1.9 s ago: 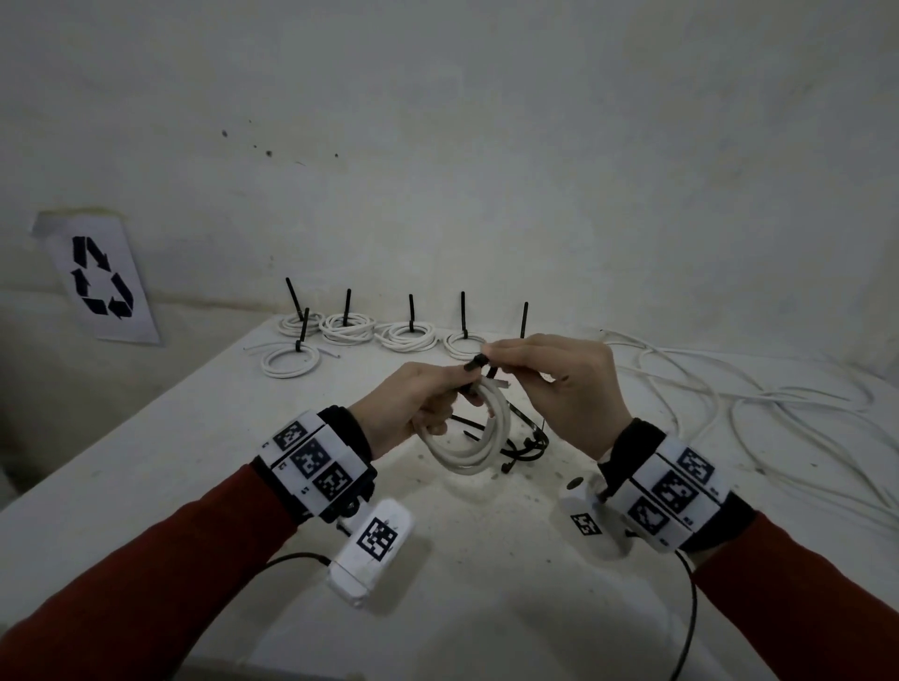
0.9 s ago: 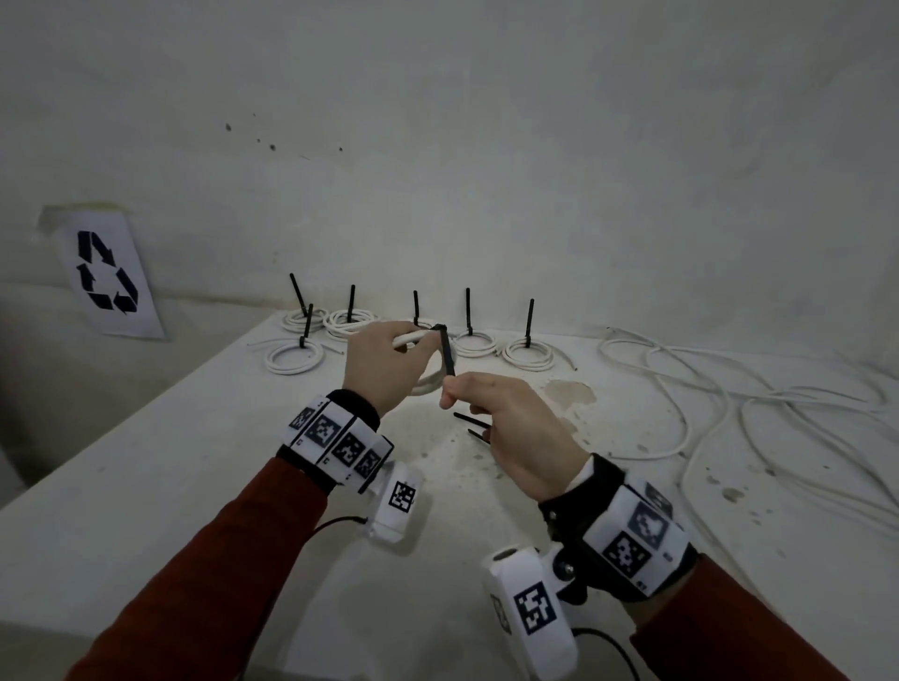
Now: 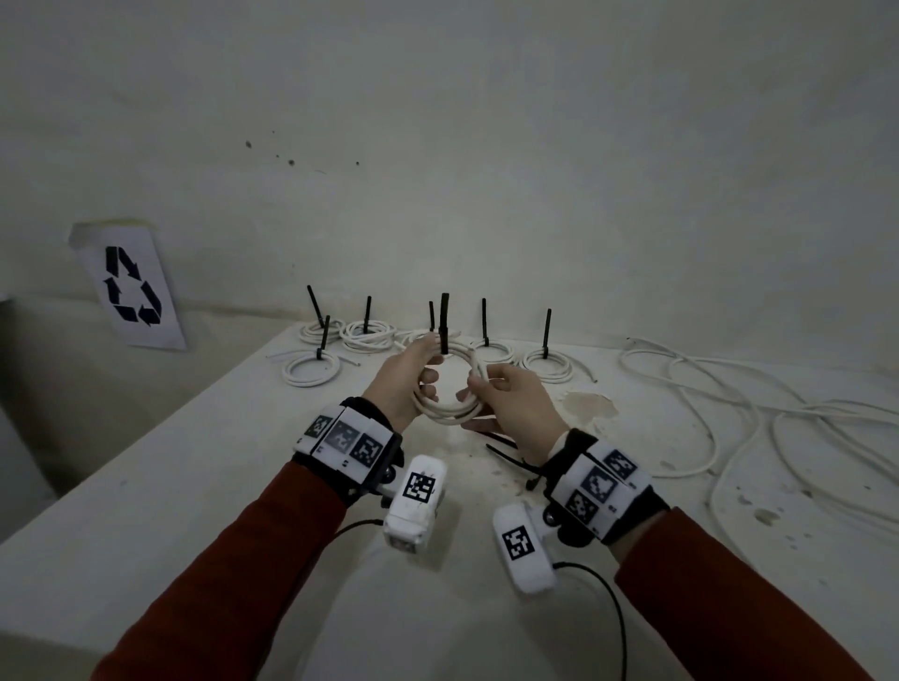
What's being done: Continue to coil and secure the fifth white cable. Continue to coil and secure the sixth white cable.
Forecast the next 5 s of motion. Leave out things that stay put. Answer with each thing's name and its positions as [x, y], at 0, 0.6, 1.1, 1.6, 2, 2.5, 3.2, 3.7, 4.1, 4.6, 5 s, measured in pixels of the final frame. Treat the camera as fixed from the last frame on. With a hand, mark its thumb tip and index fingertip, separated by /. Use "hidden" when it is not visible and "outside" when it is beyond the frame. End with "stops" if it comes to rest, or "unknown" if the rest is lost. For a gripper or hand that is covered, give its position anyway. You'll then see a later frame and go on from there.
white cable: [448, 386] [390, 356] [373, 365] [373, 365] [382, 372] stops
black zip tie: [444, 324] [384, 326] [362, 341] stops
white cable: hidden hidden hidden hidden hidden [717, 462] [708, 424] [640, 207] [588, 230] [532, 253] [525, 239]
left hand: [433, 335]/[445, 360] [380, 375]/[377, 367] [372, 378]/[345, 363] [373, 382]/[350, 367] [384, 356]/[367, 335] [653, 437]/[645, 429] [681, 413]/[693, 402] [545, 201]/[570, 226] [496, 234]/[461, 265] [469, 256]/[477, 261] [424, 241]/[425, 247]
right hand: [472, 375]/[469, 381] [410, 382]/[412, 371] [392, 364]/[400, 362] [397, 376]/[404, 369] [421, 344]/[425, 342] [701, 424]/[700, 435] [694, 410]/[697, 423] [744, 299]/[762, 349] [747, 259]/[796, 302] [671, 282]/[658, 313] [692, 300]/[703, 338]

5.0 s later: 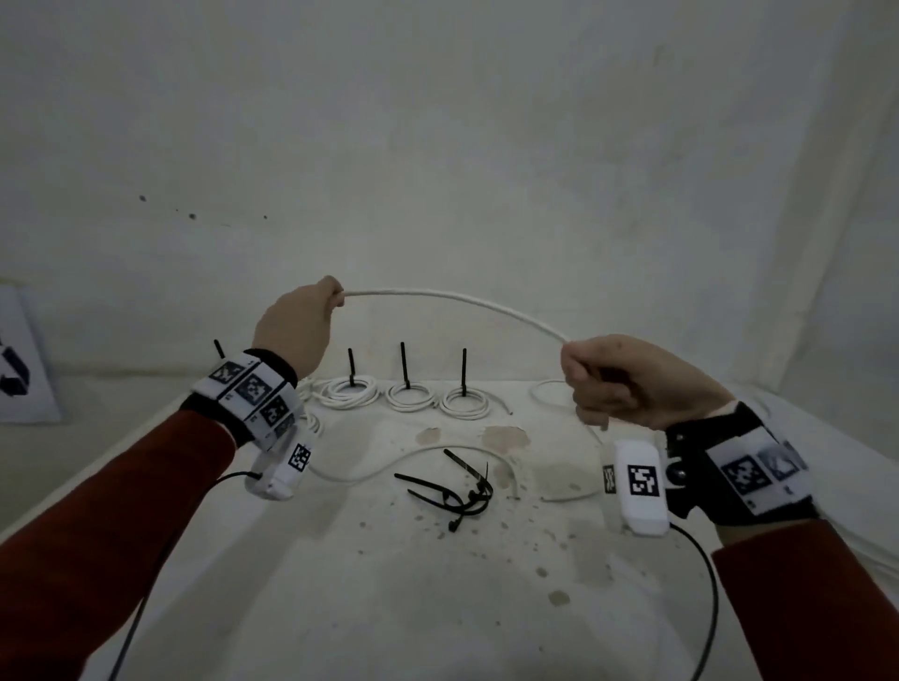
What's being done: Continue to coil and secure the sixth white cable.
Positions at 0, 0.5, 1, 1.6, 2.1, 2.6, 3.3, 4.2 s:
white cable: [421, 293] [526, 376] [489, 400] [498, 316] [449, 298] [415, 206] [410, 277] [451, 291]
left hand: [331, 295]/[332, 301] [401, 418]/[452, 396] [418, 362]/[454, 368] [431, 340]/[425, 343] [392, 375]/[411, 402] [315, 225]/[358, 265] [286, 326]/[278, 319] [306, 415]/[362, 364]
right hand: [561, 343]/[572, 374] [641, 255]/[618, 238] [505, 392]/[509, 415] [589, 311]/[583, 340] [593, 315]/[591, 346] [541, 342]/[545, 367] [498, 278]/[473, 306] [541, 234]/[521, 215]

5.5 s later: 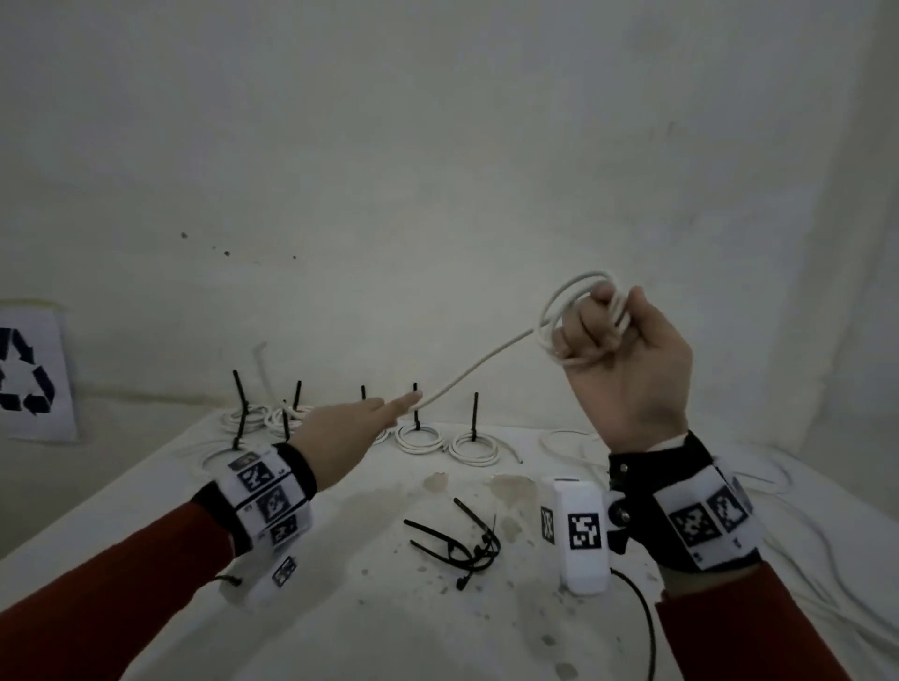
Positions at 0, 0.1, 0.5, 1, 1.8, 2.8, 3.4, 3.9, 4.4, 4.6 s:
white cable: [555, 320] [570, 344] [502, 375] [438, 415] [438, 416] [437, 405] [391, 354] [425, 388] [426, 401] [427, 411]
left hand: [362, 425]/[423, 380] [356, 458]/[419, 407] [382, 409]/[420, 401] [425, 386]/[438, 385] [418, 355]/[423, 403] [415, 347]/[415, 385] [338, 326]/[362, 354] [382, 345]/[389, 380] [381, 360]/[398, 391] [383, 368]/[391, 400]
right hand: [623, 287]/[603, 298] [625, 284]/[601, 283] [486, 392]/[484, 406] [478, 343]/[479, 436] [467, 343]/[448, 395] [481, 400]/[497, 366] [416, 466]/[403, 464] [455, 407]/[444, 398] [467, 406]/[455, 392] [467, 412]/[451, 397]

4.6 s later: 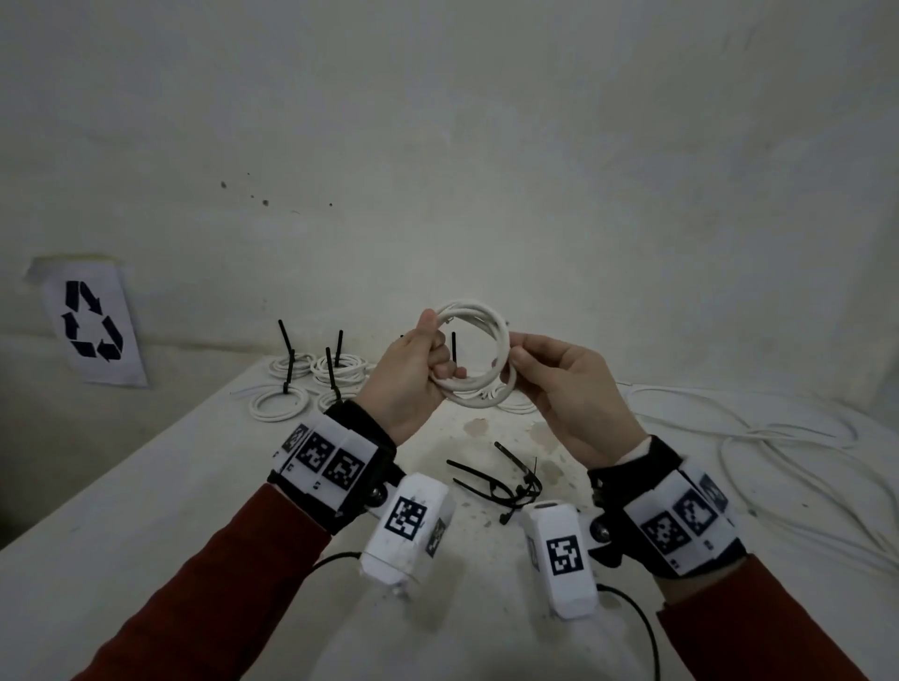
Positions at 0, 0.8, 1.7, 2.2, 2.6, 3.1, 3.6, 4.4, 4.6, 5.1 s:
white cable: [472, 352] [499, 377] [474, 438] [474, 446] [476, 445] [401, 440] [411, 436] [441, 427] [454, 431] [461, 468]
black zip tie: hidden hidden hidden hidden hidden [512, 463] [519, 460] [475, 474] [462, 450] [449, 415]
left hand: [427, 309]/[437, 340] [465, 348]/[477, 374] [463, 385]/[462, 416] [460, 411]/[451, 432] [464, 418]/[451, 440] [393, 411]/[390, 429] [403, 411]/[398, 430] [431, 397]/[427, 420] [450, 400]/[445, 421] [467, 438]/[461, 464]
right hand: [513, 353]/[497, 339] [521, 344]/[510, 331] [487, 391]/[478, 401] [463, 373]/[472, 420] [476, 376]/[478, 420] [523, 470]/[511, 468] [524, 494]/[521, 485] [499, 461]/[498, 459] [488, 440]/[484, 439] [479, 435]/[478, 427]

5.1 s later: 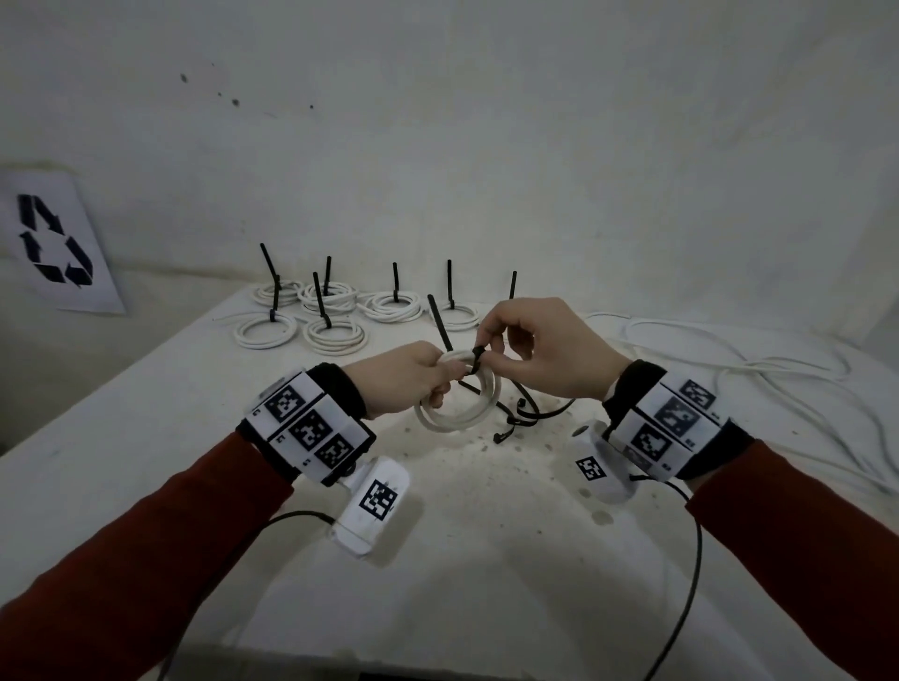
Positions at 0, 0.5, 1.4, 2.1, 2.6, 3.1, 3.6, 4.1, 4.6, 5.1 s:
white cable: [459, 392] [472, 395] [472, 393] [472, 404] [485, 397] [478, 404] [462, 395] [458, 385] [455, 392] [448, 336]
black zip tie: [448, 337] [465, 316] [460, 328] [474, 342] [477, 330] [482, 352] [484, 353] [471, 354] [469, 365] [465, 334]
left hand: [466, 362]/[459, 388] [469, 353]/[470, 381] [462, 343]/[473, 373] [475, 351]/[475, 383] [472, 347]/[485, 377] [484, 359]/[482, 386] [476, 358]/[458, 381] [469, 361]/[449, 371] [465, 375]/[441, 380] [454, 341]/[433, 333]
right hand: [480, 358]/[479, 349] [470, 322]/[476, 325] [476, 325]/[474, 309] [486, 323]/[478, 318] [492, 323]/[486, 313] [478, 332]/[487, 332] [489, 344]/[482, 329] [473, 337]/[479, 292] [466, 339]/[465, 323] [466, 340]/[460, 353]

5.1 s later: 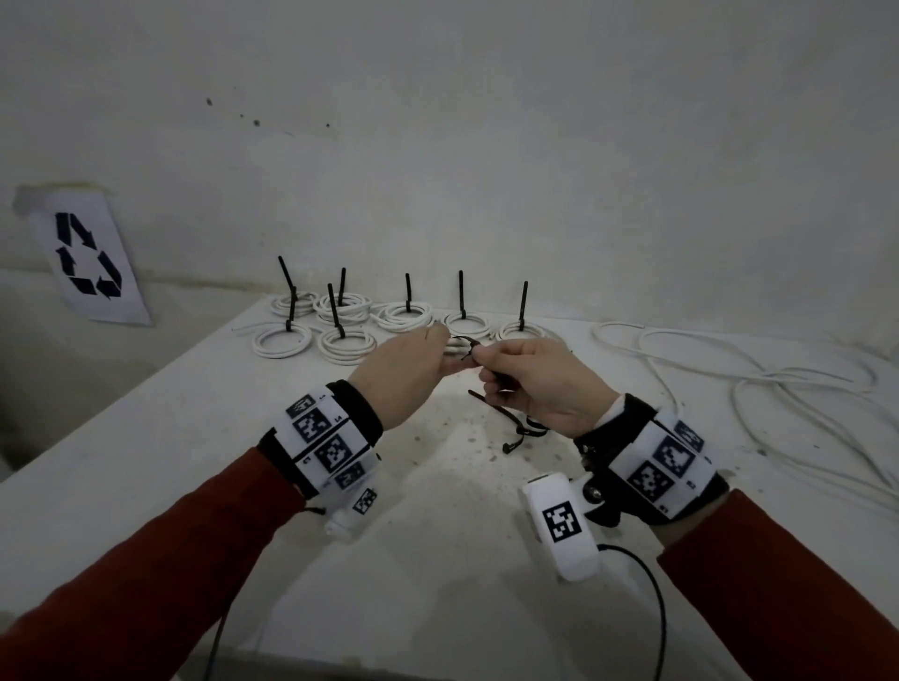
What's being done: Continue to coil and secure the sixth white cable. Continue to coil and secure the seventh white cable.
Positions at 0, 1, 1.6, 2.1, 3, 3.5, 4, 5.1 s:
white cable: [455, 347] [458, 329] [449, 335] [431, 340] [406, 347] [415, 346] [415, 346] hidden
black zip tie: [472, 345] [478, 343] [485, 349] [430, 281] [411, 310] [424, 315] [424, 315] hidden
white cable: [657, 374] [657, 374] [657, 374] [657, 374] [657, 374] [657, 374] [664, 320] [526, 131]
left hand: [463, 352]/[442, 344] [468, 355]/[442, 353] [458, 340]/[446, 338] [417, 305]/[420, 325] [403, 338]/[377, 333] [619, 398]/[615, 394] [642, 315]/[628, 329] [509, 161]/[502, 156]
right hand: [473, 351]/[468, 364] [484, 342]/[474, 359] [475, 323]/[469, 370] [443, 335]/[440, 338] [406, 340]/[410, 343] [666, 415]/[642, 400] [639, 317]/[645, 323] [534, 148]/[522, 144]

